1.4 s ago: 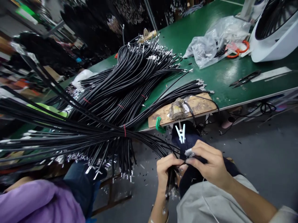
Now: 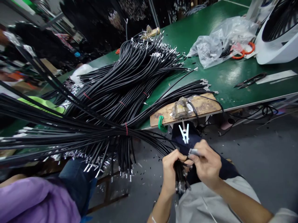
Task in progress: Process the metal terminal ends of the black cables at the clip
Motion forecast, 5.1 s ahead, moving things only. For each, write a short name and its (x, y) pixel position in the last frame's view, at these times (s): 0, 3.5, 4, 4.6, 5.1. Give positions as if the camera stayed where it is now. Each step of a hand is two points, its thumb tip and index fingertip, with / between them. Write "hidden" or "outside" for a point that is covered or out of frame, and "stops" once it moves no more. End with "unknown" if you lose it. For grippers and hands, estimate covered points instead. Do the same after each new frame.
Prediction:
black cable bundle with red band: (127, 129) (130, 105) stops
left hand: (189, 159)/(184, 166) (191, 173)/(192, 159) (183, 158)/(186, 152) (187, 156)/(188, 153) (189, 154)/(190, 152)
right hand: (190, 154)/(192, 156) (190, 152)/(189, 149) (189, 150)/(189, 152) (191, 149)/(192, 149) (193, 146)/(192, 152)

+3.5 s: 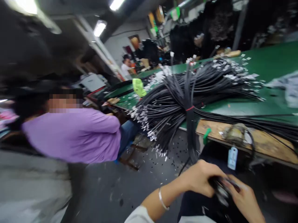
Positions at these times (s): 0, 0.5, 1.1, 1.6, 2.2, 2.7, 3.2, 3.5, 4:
left hand: (225, 198)/(231, 187) (218, 179)/(225, 176) (222, 180)/(226, 179) (227, 180)/(230, 180) (225, 178)/(226, 180) (219, 174)/(220, 180) (221, 177)/(221, 181) (221, 175)/(224, 179) (223, 174)/(218, 183)
right hand: (221, 181)/(220, 177) (229, 177)/(229, 179) (232, 178)/(231, 179) (234, 177)/(230, 181) (232, 175)/(229, 182) (229, 176)/(230, 181) (234, 187)/(231, 182) (242, 179)/(239, 170) (224, 179)/(223, 185)

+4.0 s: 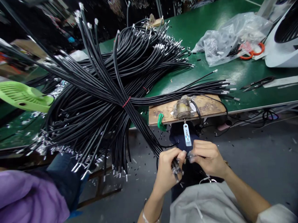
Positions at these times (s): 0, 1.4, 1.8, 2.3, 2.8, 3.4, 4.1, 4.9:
left hand: (185, 154)/(184, 165) (187, 150)/(188, 152) (187, 157)/(188, 157) (180, 159)/(177, 159) (183, 156)/(185, 157) (189, 157)/(189, 158) (188, 157)/(187, 161) (184, 158)/(185, 165)
right hand: (186, 159)/(187, 164) (189, 127)/(179, 136) (200, 133)/(192, 136) (192, 155)/(193, 154) (189, 152)/(189, 156) (191, 150)/(190, 139) (187, 148)/(190, 150) (193, 153)/(194, 149)

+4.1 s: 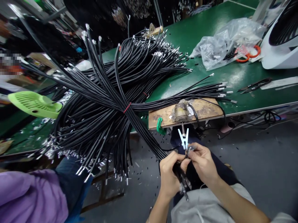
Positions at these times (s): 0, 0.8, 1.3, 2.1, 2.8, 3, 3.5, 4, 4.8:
left hand: (187, 160)/(186, 164) (182, 161)/(184, 168) (183, 158)/(185, 165) (185, 161)/(182, 162) (189, 160)/(188, 161) (186, 164)/(189, 163) (184, 162)/(185, 159) (184, 159)/(184, 160) (182, 160)/(180, 173)
right hand: (186, 151)/(189, 153) (191, 156)/(192, 152) (192, 154)/(189, 148) (187, 129)/(182, 142) (199, 152)/(199, 149) (194, 162)/(189, 163) (190, 158)/(189, 157) (189, 152)/(185, 157) (190, 161)/(187, 157)

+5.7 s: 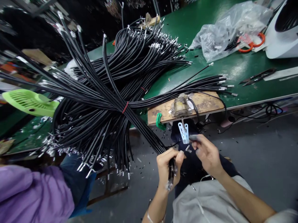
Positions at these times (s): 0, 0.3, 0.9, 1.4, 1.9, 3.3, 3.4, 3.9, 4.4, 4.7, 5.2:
left hand: (182, 152)/(184, 161) (187, 158)/(186, 166) (189, 159)/(185, 160) (184, 157)/(183, 170) (185, 156)/(183, 157) (188, 157)/(188, 155) (188, 156)/(187, 154) (191, 157)/(192, 154) (189, 156)/(190, 159) (188, 155)/(185, 159) (190, 156)/(189, 158)
right hand: (192, 153)/(189, 147) (189, 160)/(190, 166) (192, 131)/(200, 140) (189, 164)/(188, 167) (182, 127)/(188, 135) (195, 151)/(195, 154) (194, 149)/(191, 154) (193, 148)/(195, 139) (193, 151)/(193, 150) (190, 146)/(193, 149) (191, 147)/(192, 148)

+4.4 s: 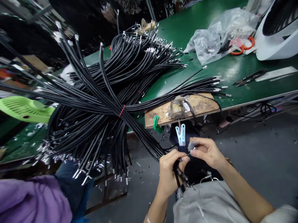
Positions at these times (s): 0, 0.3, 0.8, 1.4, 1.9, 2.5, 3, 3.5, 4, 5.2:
left hand: (186, 158)/(188, 161) (186, 157)/(183, 161) (188, 158)/(186, 160) (191, 165)/(192, 166) (187, 161)/(186, 165) (181, 152)/(179, 153) (184, 158)/(185, 156) (184, 163)/(186, 159) (184, 159)/(188, 161) (186, 157)/(186, 160)
right hand: (190, 153)/(190, 151) (188, 148)/(191, 150) (188, 149)/(190, 149) (193, 160)/(193, 153) (191, 159)/(192, 167) (181, 127)/(176, 136) (193, 137)/(190, 139) (194, 152)/(193, 154) (189, 148)/(188, 153) (189, 151)/(188, 136)

